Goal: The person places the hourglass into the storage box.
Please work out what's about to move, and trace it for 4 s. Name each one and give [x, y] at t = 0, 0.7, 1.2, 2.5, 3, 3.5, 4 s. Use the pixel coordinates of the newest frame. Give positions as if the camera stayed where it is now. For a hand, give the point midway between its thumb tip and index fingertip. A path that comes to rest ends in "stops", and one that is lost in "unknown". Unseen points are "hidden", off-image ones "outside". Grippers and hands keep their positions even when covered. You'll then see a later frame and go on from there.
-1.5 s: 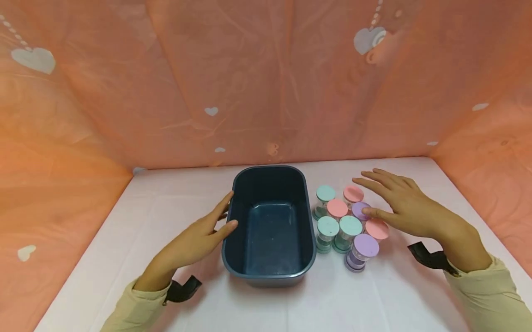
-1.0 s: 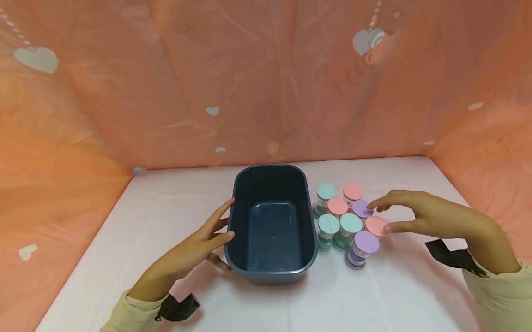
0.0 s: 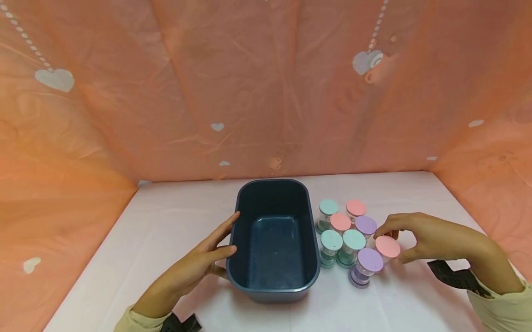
pink hourglass: [384, 253] [389, 250] [387, 246] [376, 215] [353, 209] [332, 200] [302, 197]
right hand: [383, 251] [387, 246] [386, 243] [378, 209] [355, 202] [331, 193] [301, 191]

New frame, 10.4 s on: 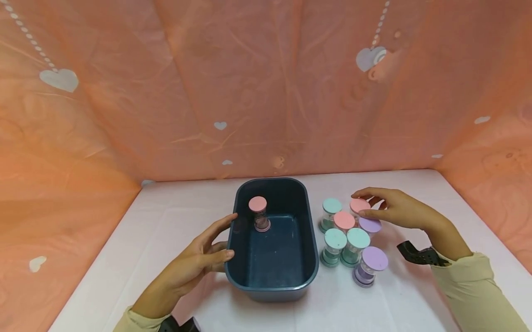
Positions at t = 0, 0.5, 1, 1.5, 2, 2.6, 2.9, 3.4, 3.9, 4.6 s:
pink hourglass: [357, 211] [356, 207] [354, 206] [355, 205] [355, 206] [356, 206] [358, 201] [363, 195] [363, 193] [358, 179]
right hand: [354, 207] [353, 201] [353, 200] [353, 197] [351, 201] [353, 200] [356, 193] [360, 188] [358, 187] [353, 171]

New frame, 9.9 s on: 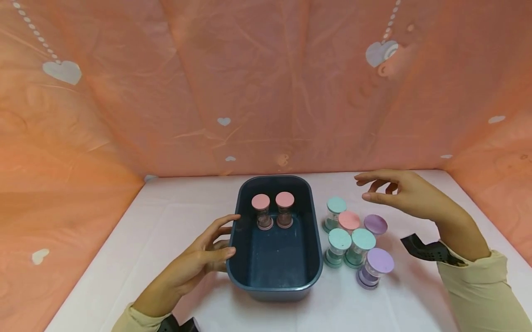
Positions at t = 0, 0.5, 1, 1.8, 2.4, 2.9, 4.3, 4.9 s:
purple hourglass: [374, 268] [374, 268] [374, 268] [376, 274] [373, 270] [369, 263] [382, 218] [384, 217]
right hand: [356, 189] [370, 200] [379, 255] [375, 273] [375, 264] [371, 258] [381, 211] [384, 214]

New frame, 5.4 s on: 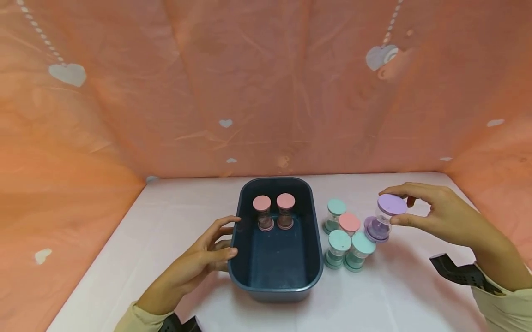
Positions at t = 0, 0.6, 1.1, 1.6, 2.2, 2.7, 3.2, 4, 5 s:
purple hourglass: [385, 217] [384, 215] [382, 211] [382, 204] [376, 200] [359, 201] [330, 195] [288, 203] [293, 221]
right hand: [384, 211] [382, 209] [380, 204] [380, 194] [376, 191] [358, 190] [323, 186] [279, 198] [284, 216]

